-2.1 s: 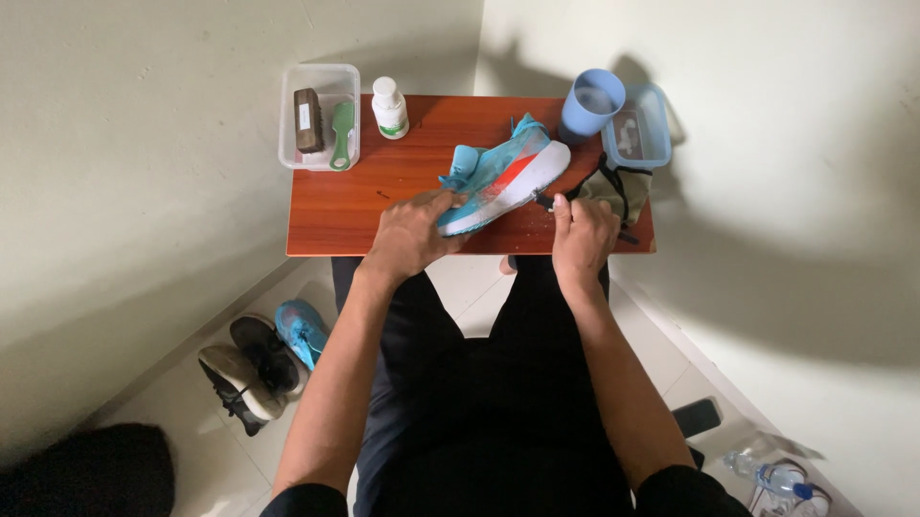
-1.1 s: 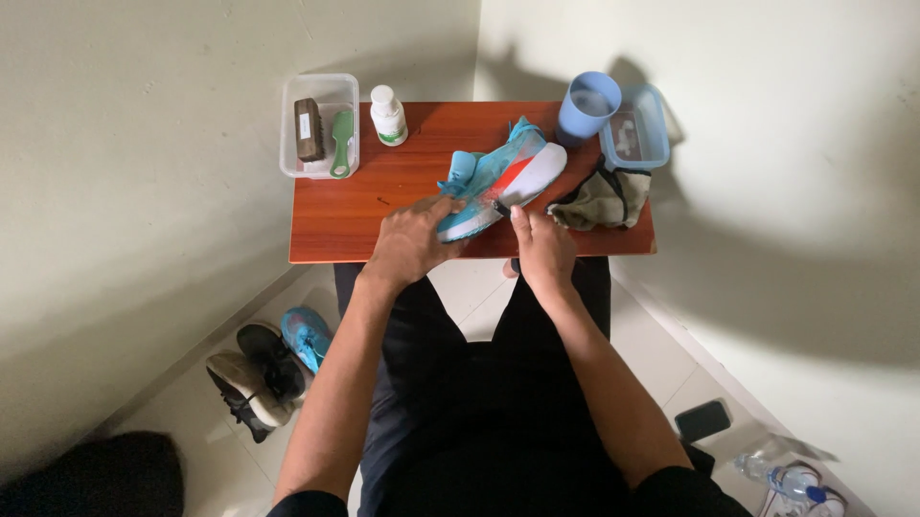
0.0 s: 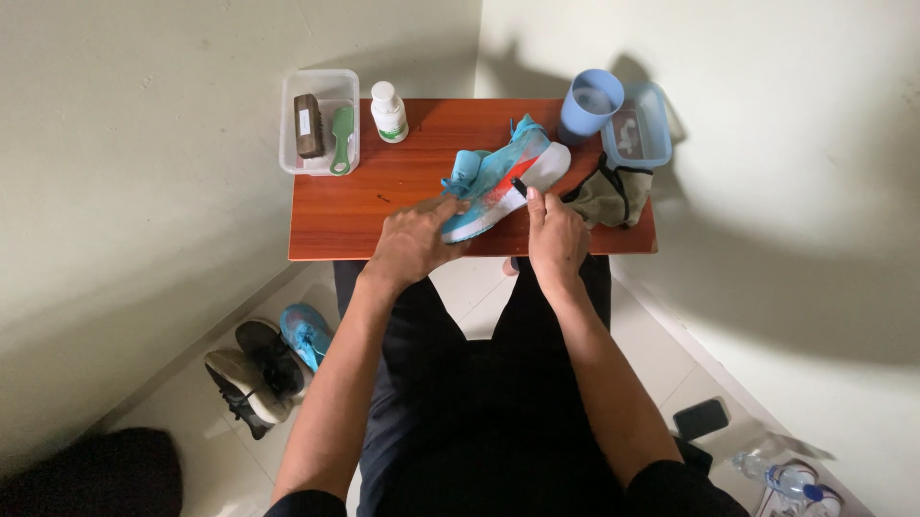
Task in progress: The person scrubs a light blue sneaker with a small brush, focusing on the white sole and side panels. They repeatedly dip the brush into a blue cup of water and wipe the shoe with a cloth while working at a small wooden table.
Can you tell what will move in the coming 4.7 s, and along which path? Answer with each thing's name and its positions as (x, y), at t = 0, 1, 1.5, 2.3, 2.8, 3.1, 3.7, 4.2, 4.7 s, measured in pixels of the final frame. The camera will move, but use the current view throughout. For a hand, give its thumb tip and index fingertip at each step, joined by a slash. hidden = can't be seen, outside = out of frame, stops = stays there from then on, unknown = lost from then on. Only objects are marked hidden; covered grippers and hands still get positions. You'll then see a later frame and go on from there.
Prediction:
small black toothbrush: (526, 194) (529, 202) (531, 210) (517, 217) (514, 213) (540, 203) (539, 183) (514, 178) (507, 189)
right hand: (530, 189)/(540, 218) (534, 201)/(543, 232) (537, 208)/(542, 235) (519, 216)/(531, 238) (512, 208)/(534, 228) (544, 197)/(559, 229) (531, 182)/(561, 194) (508, 173)/(538, 181) (505, 184)/(532, 190)

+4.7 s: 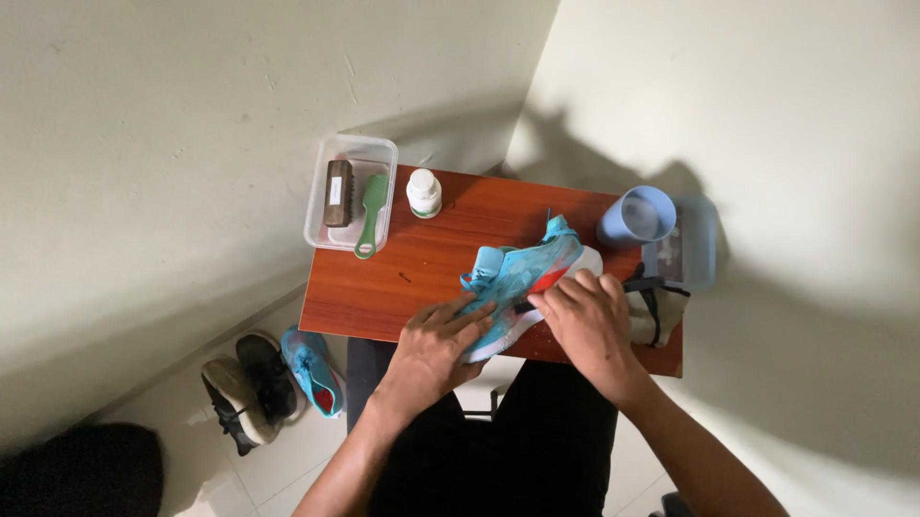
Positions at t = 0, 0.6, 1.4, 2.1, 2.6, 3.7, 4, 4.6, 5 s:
small black toothbrush: (530, 304) (524, 311) (565, 301) (539, 327) (543, 315) (528, 310) (519, 306) (526, 301) (530, 308)
right hand: (530, 301)/(557, 310) (523, 306)/(543, 306) (564, 296)/(584, 311) (535, 330)/(551, 334) (539, 321)/(558, 316) (527, 309)/(548, 307) (521, 302)/(538, 303) (530, 298)/(549, 302) (530, 303)/(551, 309)

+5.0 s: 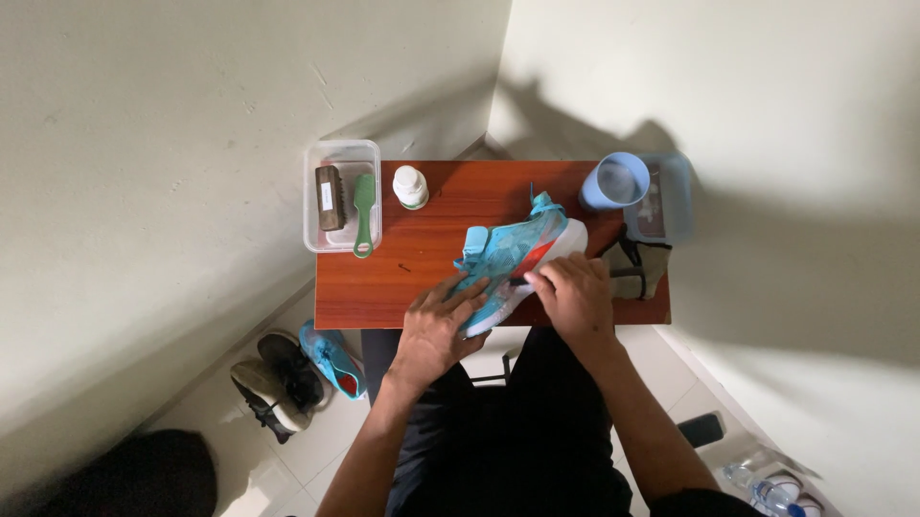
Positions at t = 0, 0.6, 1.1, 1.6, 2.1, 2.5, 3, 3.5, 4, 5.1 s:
small black toothbrush: (525, 281) (554, 272) (565, 266) (506, 302) (513, 318) (532, 288) (518, 293) stops
right hand: (524, 277)/(544, 280) (549, 269)/(567, 277) (568, 264)/(580, 271) (512, 297)/(520, 308) (515, 309)/(529, 322) (531, 283)/(550, 294) (520, 284)/(537, 293) (520, 289)/(536, 296) (519, 293)/(537, 306) (529, 289)/(535, 304)

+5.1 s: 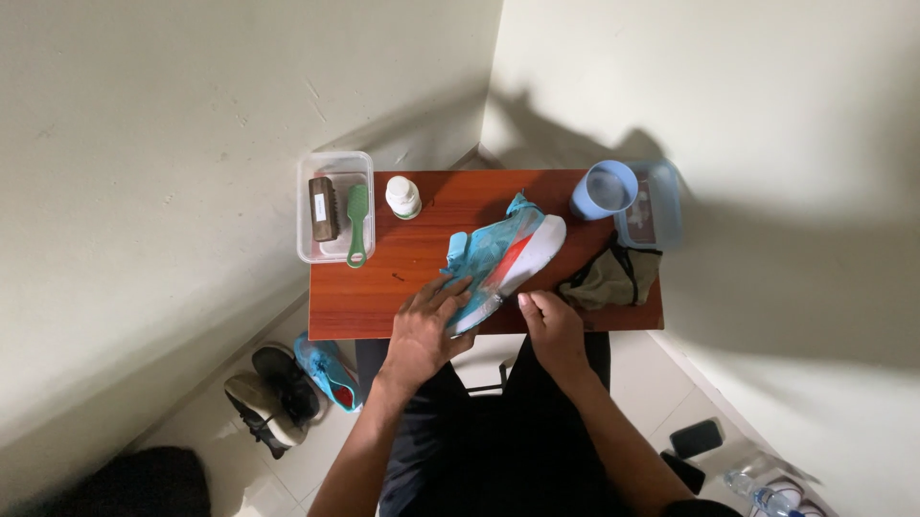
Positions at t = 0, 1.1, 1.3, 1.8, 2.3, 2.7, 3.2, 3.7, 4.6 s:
light blue sneaker with white sole and red stripe: (502, 263) (469, 271) (469, 271) (469, 271) (469, 271) (469, 271) (482, 265) (478, 268) (494, 259)
small black toothbrush: (513, 299) (671, 212) (672, 211) (649, 201) stops
olive cloth with black trim: (614, 277) (653, 287) (633, 292) (653, 273) (636, 279) (648, 273) (647, 268) (599, 268) (546, 296)
left hand: (478, 326)/(471, 297) (608, 282)/(612, 265) (601, 284)/(605, 272) (601, 271)/(614, 266) (594, 276)/(623, 265) (581, 284)/(599, 274) (493, 275)/(486, 238) (462, 334)/(454, 284) (468, 335)/(462, 294)
right hand: (523, 296)/(529, 311) (617, 202)/(616, 206) (616, 195)/(615, 197) (631, 283)/(636, 269) (614, 297)/(615, 295) (598, 299)/(605, 302) (583, 243)/(587, 266) (511, 261)/(506, 240) (467, 328)/(451, 318)

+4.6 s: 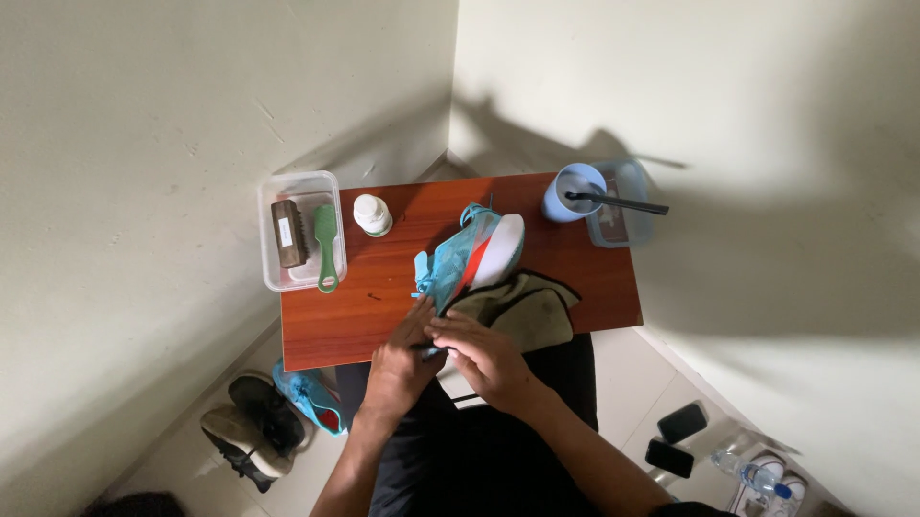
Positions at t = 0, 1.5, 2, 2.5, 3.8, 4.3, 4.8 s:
olive cloth with black trim: (520, 313) (502, 335) (494, 346) (476, 317) (501, 326) (444, 353) (490, 337)
left hand: (448, 352)/(439, 310) (448, 349)/(425, 307) (443, 345)/(420, 304) (448, 356)/(420, 308) (445, 348)/(409, 306) (445, 354)/(410, 324) (445, 350)/(413, 326)
right hand: (445, 347)/(428, 338) (484, 358)/(465, 350) (433, 386)/(416, 375) (468, 322)/(453, 309) (433, 342)/(430, 332) (439, 338)/(444, 335) (503, 271)/(502, 278)

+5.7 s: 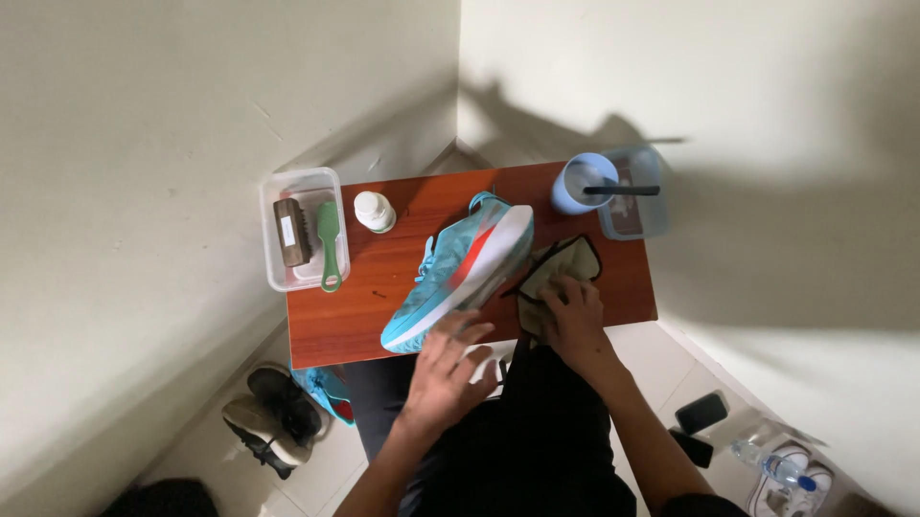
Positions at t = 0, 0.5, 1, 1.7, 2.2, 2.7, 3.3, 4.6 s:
small black toothbrush: (621, 190) (621, 190) (612, 189) (619, 207) (617, 212) (651, 222) (637, 240) (620, 279)
olive cloth with black trim: (558, 277) (589, 267) (599, 315) (601, 306) (595, 306) (603, 302) (607, 302) (592, 297)
left hand: (494, 356)/(490, 350) (595, 326)/(607, 296) (603, 274)/(619, 254) (607, 257)/(624, 237) (595, 255)/(614, 239) (601, 239)/(607, 245) (605, 235)/(611, 243) (444, 338)/(432, 289)
right hand: (550, 319)/(540, 291) (592, 322)/(585, 299) (609, 202)/(621, 176) (646, 239)/(647, 231) (644, 244)/(640, 237) (675, 256)/(667, 245) (662, 267)/(653, 260) (633, 279)/(607, 306)

